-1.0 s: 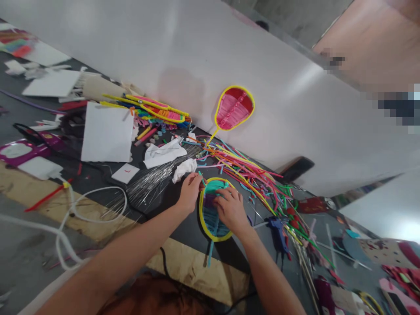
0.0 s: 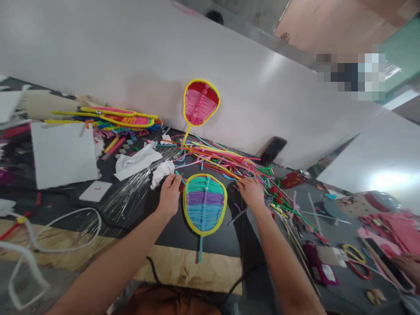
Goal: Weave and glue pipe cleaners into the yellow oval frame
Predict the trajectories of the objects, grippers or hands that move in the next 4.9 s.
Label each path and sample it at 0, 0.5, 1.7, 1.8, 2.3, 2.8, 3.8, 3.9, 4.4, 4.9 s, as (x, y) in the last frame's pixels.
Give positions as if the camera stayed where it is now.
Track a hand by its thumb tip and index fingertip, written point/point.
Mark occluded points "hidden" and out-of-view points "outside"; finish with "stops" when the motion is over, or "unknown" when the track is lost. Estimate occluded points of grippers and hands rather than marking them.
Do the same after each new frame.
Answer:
short teal pipe cleaner: (177, 174) (188, 178) (216, 208) (216, 207) (216, 208) (216, 209) (211, 221) (211, 222) (215, 216) (217, 211)
left hand: (184, 175)/(182, 180) (191, 179)/(190, 178) (217, 208)/(216, 207) (215, 208)/(215, 208) (216, 209)/(213, 210) (218, 208)/(213, 211) (220, 211)/(213, 216) (220, 212)/(214, 218) (220, 213)/(214, 215) (213, 213)/(216, 214)
right hand: (240, 182)/(239, 183) (250, 184)/(245, 180) (219, 211)/(217, 213) (218, 212)/(217, 213) (219, 213)/(216, 211) (220, 214)/(216, 211) (220, 215)/(218, 214) (221, 216)/(218, 216) (221, 217)/(219, 219) (221, 212)/(219, 214)

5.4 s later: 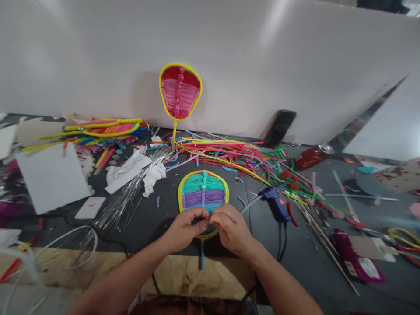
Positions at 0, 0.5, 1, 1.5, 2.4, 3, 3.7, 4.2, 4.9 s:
short teal pipe cleaner: (210, 220) (210, 225) hidden hidden (205, 230) (209, 207) (213, 214) (208, 218) (208, 216)
left hand: (214, 221)/(209, 227) (213, 224)/(209, 229) (206, 217)/(210, 218) (210, 221)/(207, 229) (210, 225)/(208, 227) (207, 211)/(205, 211) (211, 214)/(208, 209) (210, 213)/(208, 214) (207, 209)/(206, 214)

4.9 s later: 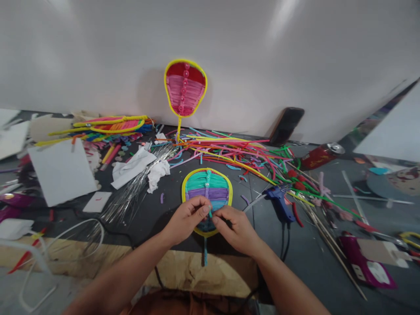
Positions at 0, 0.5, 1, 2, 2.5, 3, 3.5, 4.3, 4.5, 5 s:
short teal pipe cleaner: (211, 213) (217, 215) (220, 214) (222, 213) (221, 209) (221, 211) (220, 209) (220, 213) (219, 211) (220, 208)
left hand: (210, 206)/(209, 211) (207, 201)/(207, 206) (208, 204)/(208, 209) (215, 213)/(211, 218) (216, 218)/(214, 220) (214, 213)/(212, 219) (213, 215)/(214, 217) (217, 219)/(211, 219) (215, 219)/(212, 221) (215, 210)/(212, 215)
right hand: (214, 218)/(212, 223) (215, 225)/(213, 212) (218, 215)/(213, 215) (217, 215)/(214, 216) (218, 214)/(217, 218) (217, 215)/(216, 220) (216, 213)/(216, 218) (216, 217)/(214, 222) (215, 217)/(215, 223) (215, 214)/(215, 215)

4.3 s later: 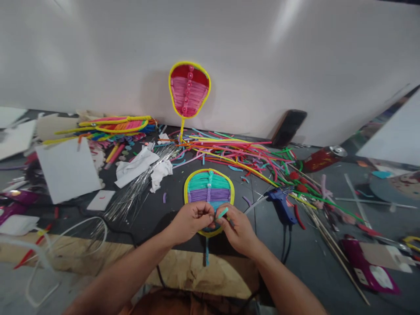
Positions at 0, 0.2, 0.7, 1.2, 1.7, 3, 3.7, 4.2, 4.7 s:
left hand: (219, 219)/(213, 219) (217, 219)/(215, 221) (217, 210)/(215, 215) (219, 218)/(214, 222) (219, 215)/(215, 217) (219, 215)/(214, 218) (218, 215)/(215, 218) (218, 212)/(216, 214) (216, 210)/(214, 213)
right hand: (218, 218)/(216, 222) (217, 217)/(217, 223) (218, 214)/(217, 215) (216, 218)/(217, 220) (221, 213)/(219, 215) (226, 208)/(224, 212) (223, 211)/(219, 213) (222, 212)/(219, 212) (221, 217)/(216, 217)

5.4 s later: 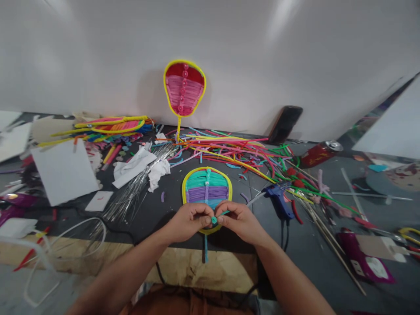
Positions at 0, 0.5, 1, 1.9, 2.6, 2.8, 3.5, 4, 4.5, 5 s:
short teal pipe cleaner: (215, 219) (217, 210) (214, 211) (215, 209) (214, 215) (215, 212) (214, 209) (213, 213) (215, 208) (213, 214)
left hand: (217, 220)/(213, 224) (216, 211)/(214, 211) (216, 212)/(211, 214) (215, 213)/(215, 211) (212, 216)/(210, 221) (209, 216)/(210, 221) (213, 210)/(212, 211) (210, 215)/(211, 220) (217, 215)/(217, 212) (214, 216)/(212, 221)
right hand: (216, 219)/(216, 220) (218, 210)/(218, 214) (218, 211)/(216, 212) (218, 207)/(218, 212) (216, 213)/(215, 218) (214, 214)/(213, 217) (217, 210)/(214, 209) (216, 213)/(212, 216) (219, 208)/(217, 211) (217, 213)/(215, 216)

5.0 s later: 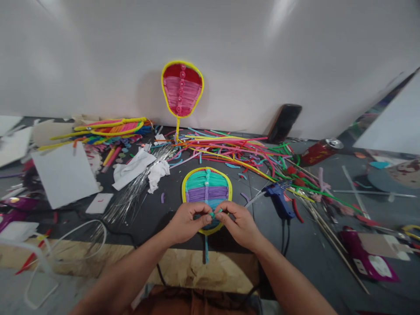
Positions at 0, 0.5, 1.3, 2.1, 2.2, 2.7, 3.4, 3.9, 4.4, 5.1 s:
left hand: (213, 216)/(212, 221) (208, 214)/(212, 219) (214, 217)/(212, 220) (215, 211)/(213, 214) (214, 212)/(212, 214) (209, 216)/(212, 220) (213, 211)/(211, 212) (215, 217)/(213, 218) (210, 213)/(213, 218) (209, 212)/(211, 214)

